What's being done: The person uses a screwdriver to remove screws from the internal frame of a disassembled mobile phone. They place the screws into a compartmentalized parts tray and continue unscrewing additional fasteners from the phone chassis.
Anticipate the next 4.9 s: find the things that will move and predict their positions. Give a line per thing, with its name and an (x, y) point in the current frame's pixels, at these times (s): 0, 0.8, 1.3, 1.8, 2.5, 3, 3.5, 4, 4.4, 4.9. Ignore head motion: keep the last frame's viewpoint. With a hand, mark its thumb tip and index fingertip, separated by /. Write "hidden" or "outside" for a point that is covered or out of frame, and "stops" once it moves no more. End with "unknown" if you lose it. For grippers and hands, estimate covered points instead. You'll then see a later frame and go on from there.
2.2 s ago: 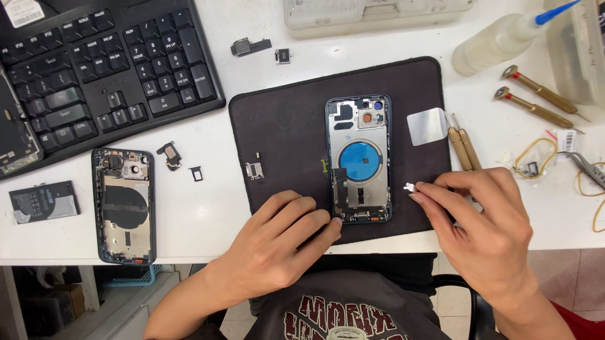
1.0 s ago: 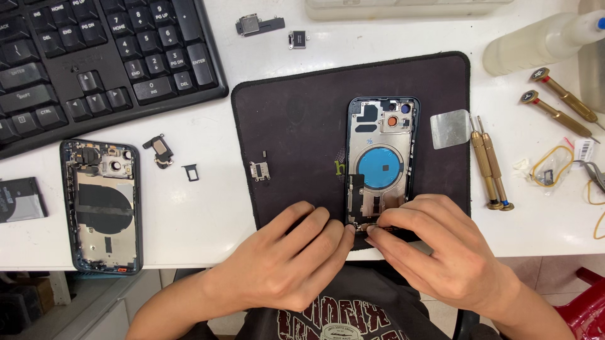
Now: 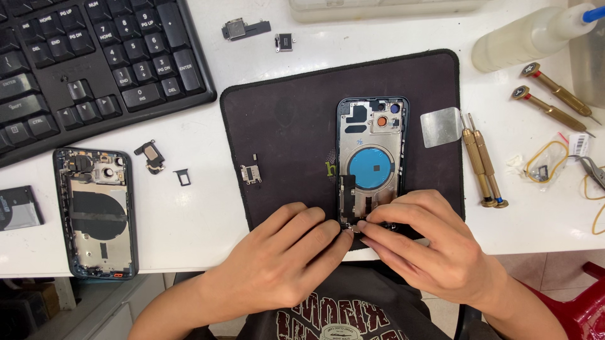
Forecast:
left hand: (327, 256)/(344, 232) (329, 259)/(344, 231) (334, 261)/(341, 234) (330, 262)/(340, 234) (334, 259)/(349, 231) (341, 266)/(349, 233) (341, 244)/(352, 236) (351, 234)/(356, 236) (344, 236)/(356, 231) (349, 233)/(362, 228)
right hand: (370, 243)/(368, 226) (370, 250)/(367, 230) (377, 242)/(378, 229) (378, 245)/(380, 235) (379, 246)/(380, 235) (371, 244)/(370, 229) (371, 249)/(364, 228) (371, 247)/(363, 228) (374, 245)/(365, 226) (518, 196)/(527, 186)

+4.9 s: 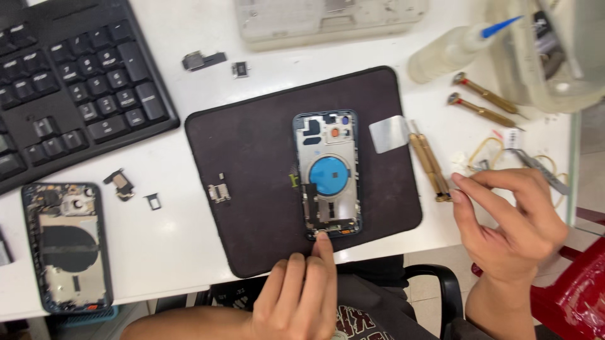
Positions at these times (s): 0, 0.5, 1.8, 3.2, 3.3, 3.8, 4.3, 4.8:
small silver metal bracket: (320, 232) (324, 219) hidden hidden hidden hidden hidden hidden
brass screwdriver with black-ringed cap: (424, 163) (424, 163) (424, 163) (424, 163) (424, 163) (531, 160) outside outside
brass screwdriver with blue-ringed cap: (434, 163) (434, 163) (434, 163) (480, 120) (473, 124) stops
left hand: (311, 241)/(322, 234) (313, 250)/(324, 221) (310, 235)/(321, 225) (315, 244)/(324, 220) (315, 243)/(325, 219) (315, 243)/(322, 221) (315, 242)/(321, 224) (310, 238)/(316, 225)
right hand: (455, 186)/(458, 176) (436, 179)/(446, 169) (518, 162)/(533, 152) (473, 146)/(498, 136) (460, 160)/(485, 152) (520, 187)/(545, 182) outside outside

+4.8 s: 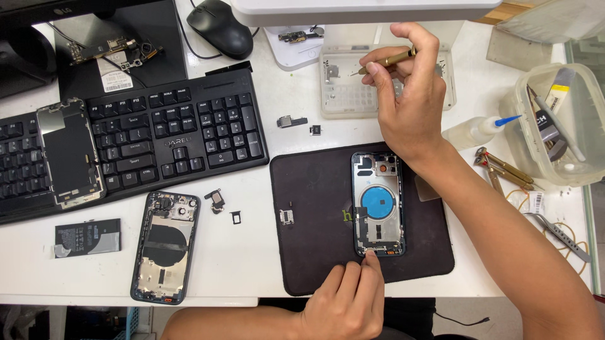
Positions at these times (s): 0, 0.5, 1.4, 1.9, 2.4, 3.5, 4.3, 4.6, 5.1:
brass screwdriver with black-ringed cap: (388, 61) (431, 136) (423, 234) (422, 234) (426, 235) (382, 236) (374, 238) (373, 244) (365, 242)
left hand: (361, 265)/(369, 253) (361, 265)/(369, 250) (375, 269)/(373, 249) (377, 270)/(372, 249) (376, 272)/(373, 251) (358, 270)/(365, 257) (358, 269)/(361, 264) (358, 264)/(358, 267) (362, 282)/(359, 273)
right hand: (377, 62)/(397, 38) (429, 148)/(460, 105) (415, 247)/(428, 207) (411, 249)/(426, 209) (414, 249)/(428, 209) (383, 269)/(399, 243) (378, 271)/(383, 249) (380, 274)/(376, 266) (381, 282)/(376, 267)

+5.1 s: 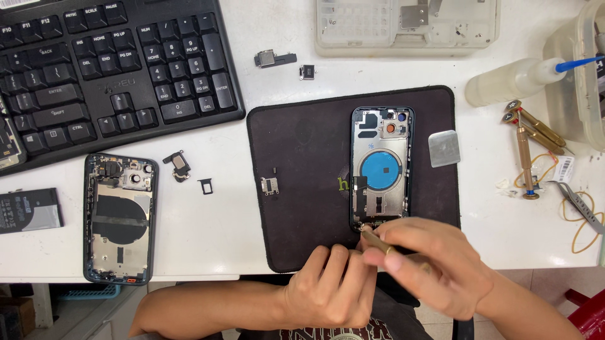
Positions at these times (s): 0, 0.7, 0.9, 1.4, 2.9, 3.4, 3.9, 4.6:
brass screwdriver with black-ringed cap: (378, 244) (363, 237) (374, 248) (370, 249) (414, 250) (389, 258) stops
left hand: (357, 257)/(354, 248) (354, 270)/(350, 255) (352, 274)/(349, 257) (350, 270)/(345, 257) (350, 257)/(365, 228) (356, 251)/(362, 229) (352, 251)/(365, 228) (355, 241)/(367, 226)
right hand: (381, 261)/(381, 253) (385, 283)/(374, 246) (390, 278)/(366, 234) (390, 277)/(362, 232) (420, 244)/(412, 220) (390, 247)/(381, 228) (387, 247)/(375, 227) (388, 248)/(376, 225)

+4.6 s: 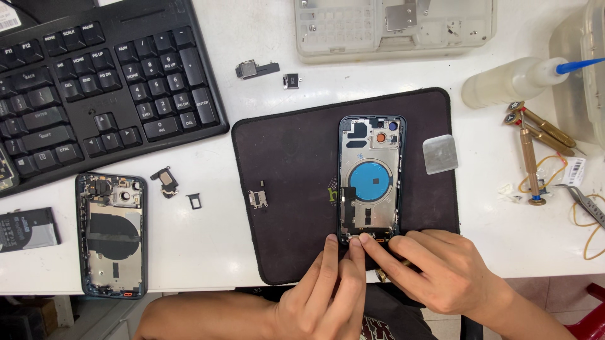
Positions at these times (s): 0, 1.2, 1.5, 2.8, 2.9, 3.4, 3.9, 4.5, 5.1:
brass screwdriver with black-ringed cap: (383, 273) outside outside (420, 238) (420, 237) (419, 237) (419, 279) (379, 261) (367, 275)
left hand: (349, 253)/(359, 239) (350, 272)/(360, 257) (353, 266)/(361, 256) (367, 258)/(361, 243) (367, 259)/(362, 242) (367, 259)/(360, 244) (364, 258)/(357, 246) (351, 266)/(354, 250) (355, 269)/(349, 257)
right hand: (385, 259)/(371, 236) outside outside (414, 244)/(442, 194) (414, 243)/(441, 193) (412, 243)/(440, 194) (399, 271)/(428, 256) (372, 261)/(399, 249) (362, 298)/(358, 289)

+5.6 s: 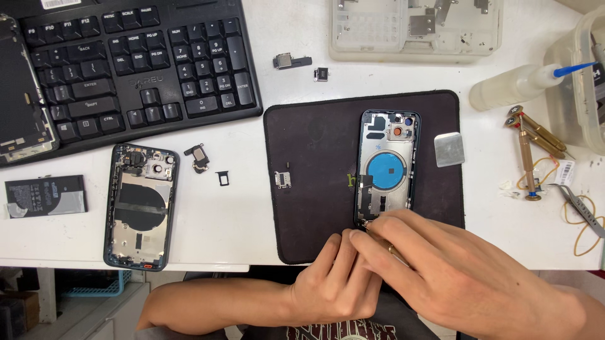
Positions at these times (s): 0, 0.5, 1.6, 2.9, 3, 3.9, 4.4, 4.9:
brass screwdriver with black-ringed cap: (386, 246) (378, 247) (381, 241) (476, 228) (479, 229) (490, 215) (494, 223) (459, 220)
small square black phone component: (321, 74) (321, 74) (321, 74) (321, 74) (321, 74) (313, 80) (319, 107) hidden
left hand: (366, 256)/(363, 239) (362, 253)/(359, 239) (359, 252)/(357, 236) (348, 248)/(364, 227) (345, 251)/(361, 228) (310, 100)/(310, 80) (321, 122)/(324, 105) (360, 225)/(346, 228)
right hand: (396, 267)/(365, 229) (398, 280)/(352, 239) (393, 258)/(362, 223) (456, 226)/(525, 183) (468, 228)/(532, 183) (469, 208)/(472, 186) (469, 214)/(474, 194) (436, 212)/(436, 197)

